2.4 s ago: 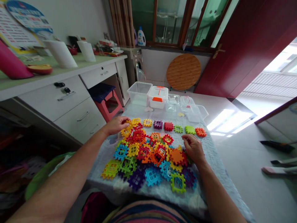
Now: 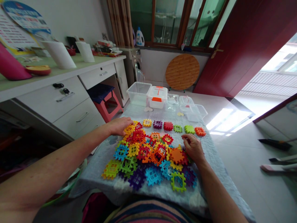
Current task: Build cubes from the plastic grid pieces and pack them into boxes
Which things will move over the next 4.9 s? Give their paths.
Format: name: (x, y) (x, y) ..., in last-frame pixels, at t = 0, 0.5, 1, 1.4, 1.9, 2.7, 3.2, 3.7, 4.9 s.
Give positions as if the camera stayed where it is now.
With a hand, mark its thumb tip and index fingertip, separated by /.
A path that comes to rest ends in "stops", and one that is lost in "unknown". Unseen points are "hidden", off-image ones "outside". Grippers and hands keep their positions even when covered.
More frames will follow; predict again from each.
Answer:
yellow grid piece: (131, 128) (131, 128) (131, 129) (131, 129) (140, 121) (148, 121) stops

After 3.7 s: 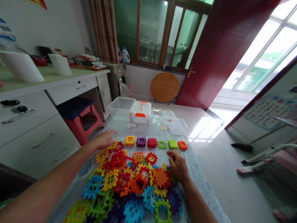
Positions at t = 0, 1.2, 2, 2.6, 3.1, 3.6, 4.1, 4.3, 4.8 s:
yellow open frame piece: hidden (116, 139) (118, 143) (99, 149) (111, 142) stops
red grid piece: (119, 146) (119, 146) (119, 146) (119, 146) (119, 146) (121, 144) (117, 146) (113, 153) (118, 158)
left hand: (117, 141)/(117, 134) (116, 137)/(117, 137) (114, 149)/(121, 140) (103, 154)/(102, 144) (114, 145)/(114, 140) (122, 149)/(120, 141) (115, 147)/(115, 148) (113, 155)/(115, 155) (119, 168)/(122, 159)

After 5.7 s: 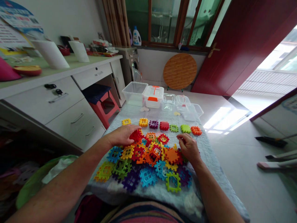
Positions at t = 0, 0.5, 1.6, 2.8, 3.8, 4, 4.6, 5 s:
red grid piece: (136, 134) (136, 133) (166, 126) (164, 125) stops
yellow four-pane window piece: (128, 152) (128, 152) (128, 152) (128, 152) (126, 142) (127, 141) (127, 138) (131, 137)
light blue grid piece: (115, 154) (115, 154) (115, 154) (115, 154) (115, 155) (113, 157) (109, 153) (111, 150)
green window grid piece: (123, 168) (123, 168) (123, 168) (123, 168) (126, 155) stops
left hand: (132, 140)/(142, 130) (134, 138)/(143, 127) (164, 132)/(168, 122) (133, 133)/(135, 122) (122, 162)/(120, 145) (121, 160)/(119, 146) (115, 151)/(116, 143) (116, 147)/(117, 141)

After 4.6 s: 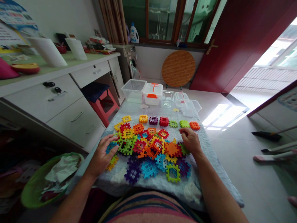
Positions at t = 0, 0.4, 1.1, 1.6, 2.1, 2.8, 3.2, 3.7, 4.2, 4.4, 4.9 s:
left hand: (117, 146)/(117, 139) (118, 142)/(118, 136) (130, 151)/(128, 141) (143, 134)/(142, 131) (127, 143)/(126, 133) (125, 126)/(124, 122) (124, 127)/(124, 124) stops
right hand: (183, 133)/(179, 132) (183, 133)/(179, 132) (186, 132)/(183, 130) (182, 132)/(180, 131) (178, 134)/(175, 133) (156, 140)/(150, 130) (188, 138)/(183, 130) (188, 156)/(181, 143) (184, 153)/(183, 141) stops

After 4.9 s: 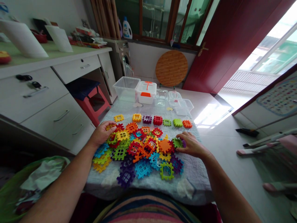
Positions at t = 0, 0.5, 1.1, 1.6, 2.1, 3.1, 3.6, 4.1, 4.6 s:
green grid piece: (177, 143) (172, 122) (167, 121) stops
yellow grid piece: (110, 127) (110, 127) (109, 127) (109, 127) (110, 127) (107, 126) (112, 125) (113, 123) (119, 117)
left hand: (116, 127)/(116, 125) (116, 127)/(116, 124) (116, 127)/(116, 125) (116, 127)/(115, 125) (116, 126)/(115, 125) (112, 124)/(113, 122) (117, 126)/(117, 123) (118, 128)/(118, 121) (121, 122)/(121, 116)
right hand: (176, 149)/(176, 140) (171, 127)/(171, 119) (167, 126)/(167, 119) (168, 123)/(169, 115) (163, 135)/(161, 131) (163, 134)/(160, 131) (166, 133)/(163, 131) stops

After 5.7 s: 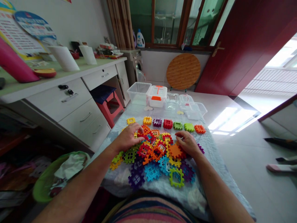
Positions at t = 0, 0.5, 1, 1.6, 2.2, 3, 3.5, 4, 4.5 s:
yellow four-pane window piece: (134, 138) (134, 138) (134, 138) (137, 134) (139, 136) (137, 133) stops
left hand: (142, 137)/(141, 134) (128, 134)/(131, 127) (131, 124)/(135, 120) (137, 140)/(142, 128) (137, 142)/(146, 130) (145, 135)/(149, 130) (141, 136)/(142, 123) (138, 178)/(147, 153) (137, 161)/(144, 144)

